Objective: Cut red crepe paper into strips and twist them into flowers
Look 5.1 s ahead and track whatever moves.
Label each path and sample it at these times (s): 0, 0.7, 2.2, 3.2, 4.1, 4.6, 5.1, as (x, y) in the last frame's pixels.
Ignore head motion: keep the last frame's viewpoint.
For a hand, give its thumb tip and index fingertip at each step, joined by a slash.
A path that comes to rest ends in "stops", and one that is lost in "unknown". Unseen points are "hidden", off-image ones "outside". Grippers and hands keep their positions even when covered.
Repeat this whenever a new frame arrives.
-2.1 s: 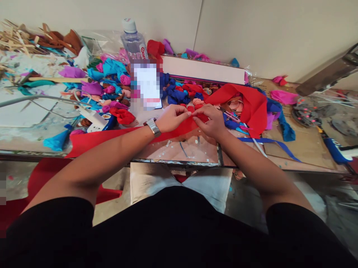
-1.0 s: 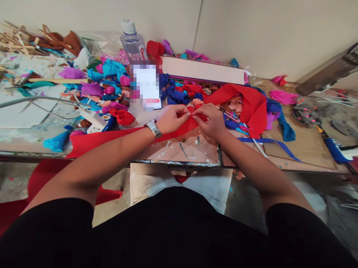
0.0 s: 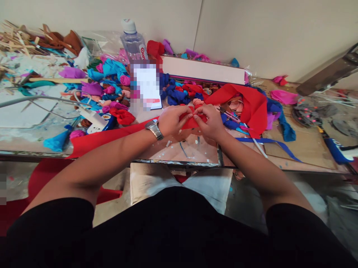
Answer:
left hand: (192, 115)/(190, 116) (192, 116)/(190, 118) (193, 118)/(191, 119) (186, 116)/(187, 119) (187, 118)/(187, 121) (184, 119)/(186, 122) (190, 117)/(185, 121)

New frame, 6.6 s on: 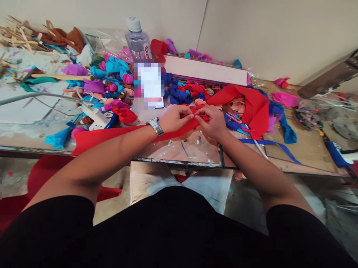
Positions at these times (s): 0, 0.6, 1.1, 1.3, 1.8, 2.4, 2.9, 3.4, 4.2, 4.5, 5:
left hand: (193, 116)/(192, 119) (193, 117)/(191, 120) (193, 117)/(191, 120) (193, 118)/(192, 120) (193, 119)/(191, 121) (188, 119)/(185, 122) (191, 121)/(187, 125) (187, 121)/(189, 124) (186, 118)/(188, 124) (190, 116)/(184, 123) (193, 117)/(186, 122)

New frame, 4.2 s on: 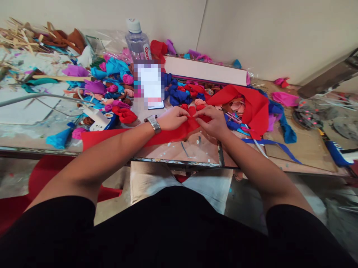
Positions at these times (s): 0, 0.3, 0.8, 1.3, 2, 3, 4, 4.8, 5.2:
left hand: (186, 118)/(188, 124) (190, 117)/(184, 123) (193, 117)/(186, 122) (195, 117)/(189, 121) (192, 116)/(188, 120) (192, 115)/(189, 119) (193, 117)/(191, 119) stops

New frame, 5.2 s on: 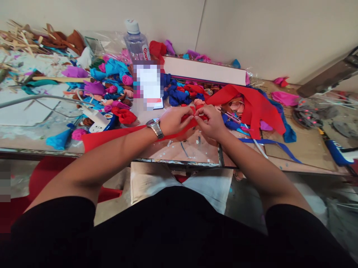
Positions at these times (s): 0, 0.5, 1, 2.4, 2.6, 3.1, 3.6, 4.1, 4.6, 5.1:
left hand: (193, 118)/(191, 118) (193, 119)/(191, 120) (192, 120)/(191, 121) (192, 119)/(190, 121) (192, 119)/(190, 121) (190, 118)/(188, 120) (190, 120)/(189, 120) (187, 119)/(187, 121) (187, 120)/(187, 122) (186, 120)/(186, 125)

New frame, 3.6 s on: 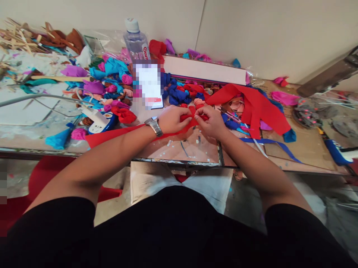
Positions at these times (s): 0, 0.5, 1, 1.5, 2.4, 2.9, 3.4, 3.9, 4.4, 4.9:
left hand: (190, 119)/(189, 120) (187, 118)/(187, 121) (187, 119)/(187, 122) (186, 120)/(187, 124) (187, 117)/(185, 123) (184, 116)/(183, 122) (182, 115)/(184, 118) (182, 115)/(186, 116) (180, 112)/(182, 110) (183, 113)/(185, 108)
right hand: (195, 116)/(197, 118) (195, 116)/(197, 118) (192, 118)/(193, 119) (192, 118)/(191, 118) (194, 118)/(192, 118) (198, 115)/(195, 113) (199, 113)/(196, 112) (197, 115)/(196, 112) (199, 112)/(198, 110) (199, 112)/(198, 110)

